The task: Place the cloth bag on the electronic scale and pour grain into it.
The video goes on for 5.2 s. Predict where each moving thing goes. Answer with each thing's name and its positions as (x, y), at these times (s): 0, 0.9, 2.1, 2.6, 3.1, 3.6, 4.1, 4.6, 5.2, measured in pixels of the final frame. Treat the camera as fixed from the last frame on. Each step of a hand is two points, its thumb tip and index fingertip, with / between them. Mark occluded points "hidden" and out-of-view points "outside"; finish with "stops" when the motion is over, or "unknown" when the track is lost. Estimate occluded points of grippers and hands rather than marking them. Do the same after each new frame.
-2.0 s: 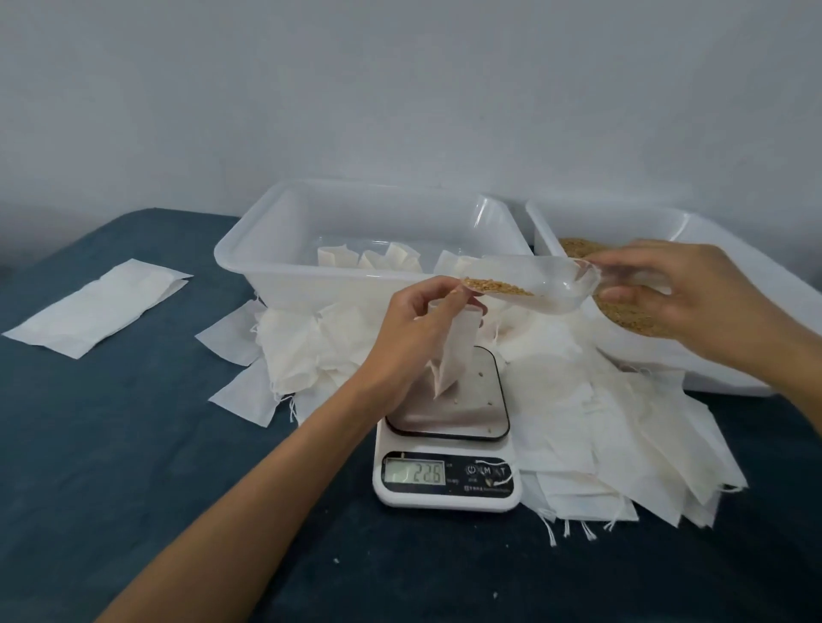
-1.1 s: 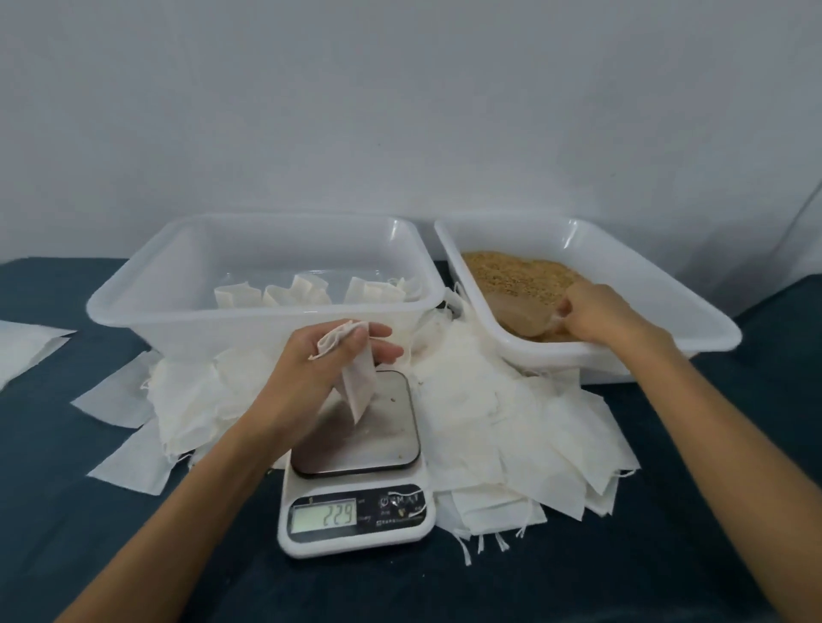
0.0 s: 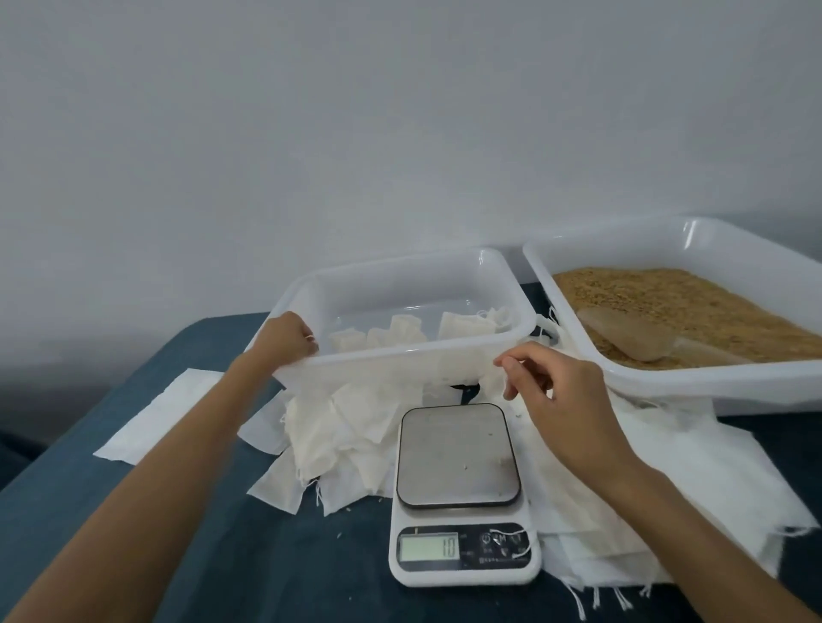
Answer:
left hand: (306, 348)/(300, 360) (602, 455)/(601, 425) (471, 379)/(472, 379) (446, 363)/(434, 367) (475, 372)/(481, 390) (485, 377)/(486, 387) (474, 377)/(482, 385) (464, 379)/(469, 366) (455, 377)/(458, 350)
right hand: (505, 362)/(495, 368) (569, 310)/(550, 318) (509, 370)/(502, 375) (493, 376)/(520, 387) (489, 381)/(507, 383) (481, 398)/(488, 382) (480, 382)/(471, 391) (510, 361)/(512, 361) (509, 362)/(513, 376)

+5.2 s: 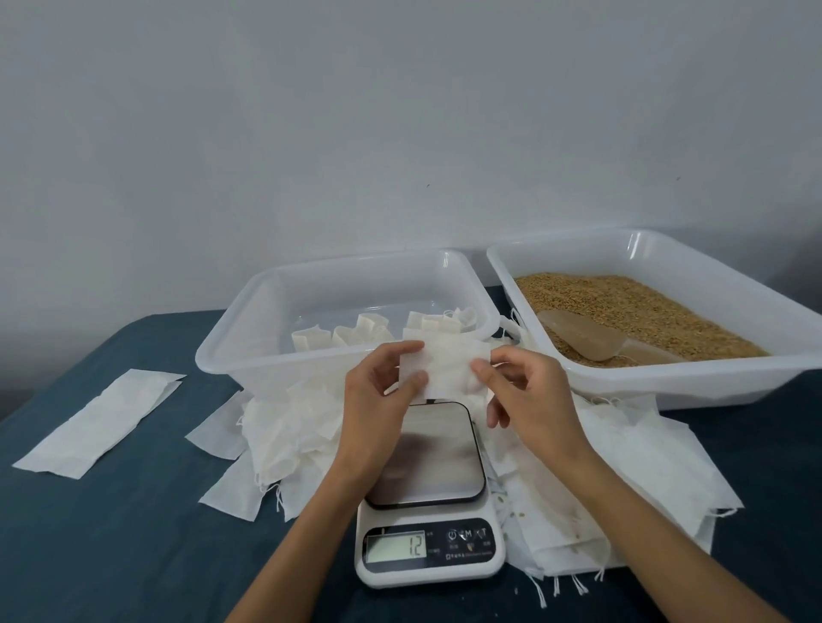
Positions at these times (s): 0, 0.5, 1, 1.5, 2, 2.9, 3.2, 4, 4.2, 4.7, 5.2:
clear plastic scoop: (590, 337) (590, 337) (590, 337) (587, 333) (598, 317) (608, 313) (604, 306) (477, 336) (486, 336) (481, 337) (477, 336)
white cloth drawstring bag: (448, 366) (452, 363) (452, 398) (433, 387) (424, 401) (417, 394) stops
left hand: (422, 375)/(425, 349) (416, 369)/(415, 346) (477, 420)/(466, 353) (481, 402)/(456, 367) (465, 390)/(453, 372) (459, 390)/(446, 368) (459, 389)/(448, 370) (465, 387)/(444, 374) (458, 385)/(442, 365) stops
right hand: (476, 360)/(478, 374) (470, 358)/(480, 390) (446, 371)/(487, 402) (604, 351)/(615, 323) (641, 323)/(644, 326) (645, 327)/(648, 320) (639, 320)/(638, 317) (526, 329)/(501, 306) (537, 327)/(507, 302) (543, 320)/(508, 292) (545, 315)/(509, 287)

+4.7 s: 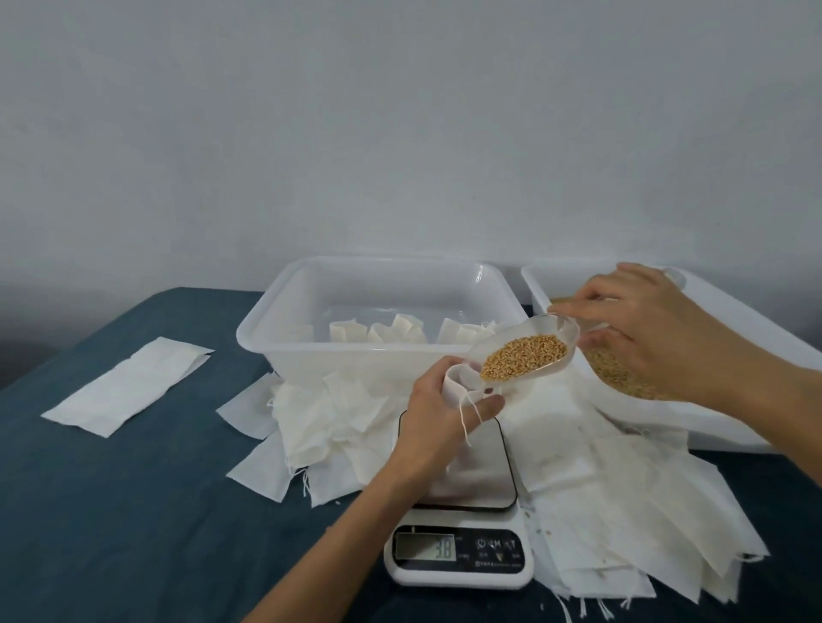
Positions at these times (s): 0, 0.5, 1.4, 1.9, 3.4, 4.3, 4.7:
clear plastic scoop: (527, 352) (523, 351) (522, 347) (522, 349) (519, 342) (570, 324) (626, 363)
white cloth drawstring bag: (462, 398) (463, 397) (462, 397) (461, 398) (458, 401) (457, 417) (359, 307)
left hand: (505, 397)/(488, 373) (509, 397)/(488, 373) (506, 392)/(487, 370) (501, 386)/(489, 372) (500, 400)/(480, 371) (468, 375)/(484, 384) (350, 270)/(373, 279)
right hand: (590, 344)/(560, 312) (591, 340)/(561, 307) (601, 329)/(562, 302) (595, 332)/(559, 302) (590, 316)/(550, 293) (610, 342)/(602, 320) (655, 377)/(663, 379)

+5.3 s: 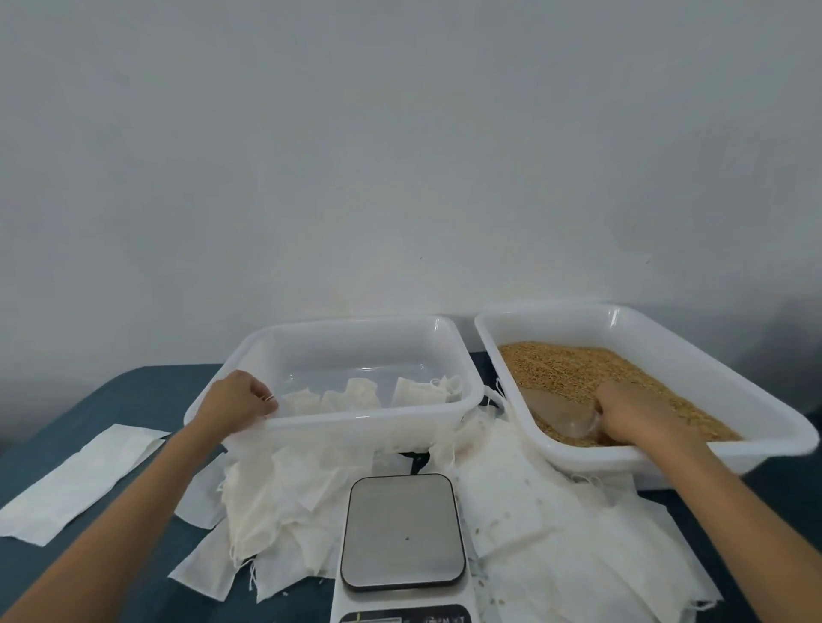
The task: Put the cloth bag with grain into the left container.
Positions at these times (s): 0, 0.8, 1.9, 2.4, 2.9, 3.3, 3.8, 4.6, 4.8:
clear plastic scoop: (565, 412) (547, 419) stops
white cloth drawstring bag: hidden hidden hidden (490, 516) (452, 454) (447, 444) (440, 442) (455, 461) (452, 470)
left hand: (267, 407)/(265, 419) (508, 528)/(493, 502) (503, 518)/(496, 516) (484, 495)/(497, 505) (454, 457)/(460, 465) (427, 462)/(434, 440) (461, 461)/(463, 457) (455, 491)/(453, 444) (455, 480)/(453, 443)
right hand: (603, 434)/(604, 430) (536, 395)/(525, 383) (478, 435)/(466, 421) (481, 435)/(479, 437) (441, 454)/(460, 450) (454, 462)/(457, 460) (452, 444)/(443, 463) (463, 442)/(464, 450) (448, 455)/(454, 475)

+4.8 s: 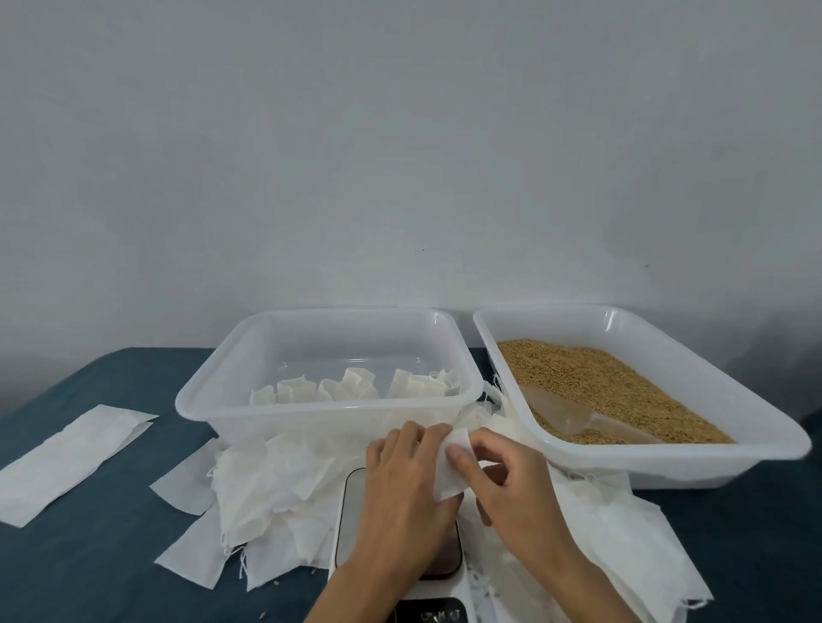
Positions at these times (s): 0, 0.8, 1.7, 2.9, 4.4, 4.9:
clear plastic scoop: (563, 411) (563, 411) (563, 412) (583, 397) (458, 420) (456, 422)
white cloth drawstring bag: (452, 462) (452, 465) (428, 447) (427, 449) (406, 471) (401, 470)
left hand: (454, 473)/(453, 436) (458, 478)/(454, 454) (458, 460)/(446, 455) (457, 462)/(445, 455) (440, 473)/(434, 442) (443, 469)/(430, 438)
right hand: (450, 447)/(455, 468) (447, 451)/(476, 492) (596, 438)/(599, 418) (629, 417)/(617, 398) (526, 412)/(502, 385) (518, 407)/(492, 382)

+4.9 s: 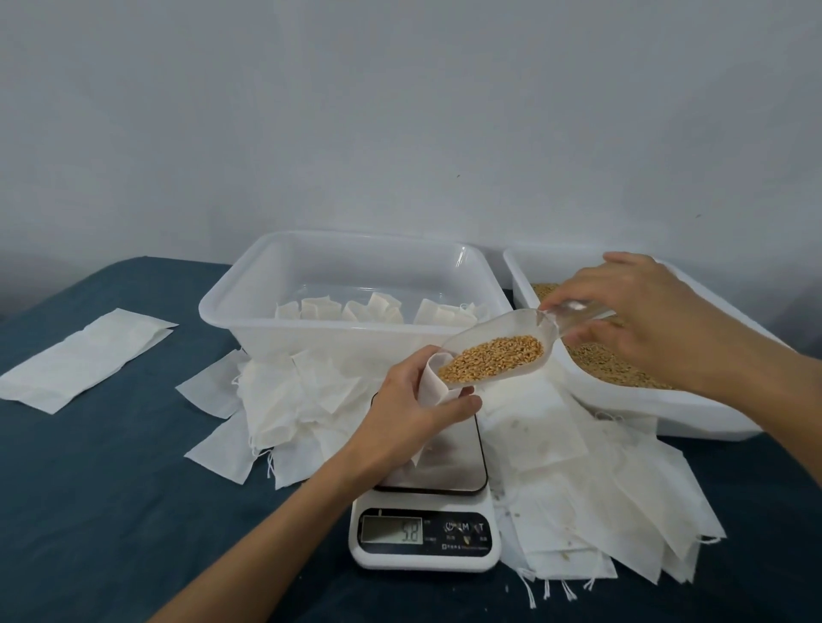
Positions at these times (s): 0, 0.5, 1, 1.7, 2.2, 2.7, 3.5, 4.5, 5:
clear plastic scoop: (503, 347) (499, 347) (499, 343) (497, 337) (496, 338) (497, 338) (494, 340) (490, 330) (483, 320)
right hand: (563, 341)/(539, 312) (563, 342)/(538, 315) (565, 337)/(539, 311) (571, 328)/(542, 306) (573, 328)/(545, 307) (571, 326)/(543, 306) (575, 324)/(540, 305) (572, 297)/(540, 283) (572, 269)/(533, 264)

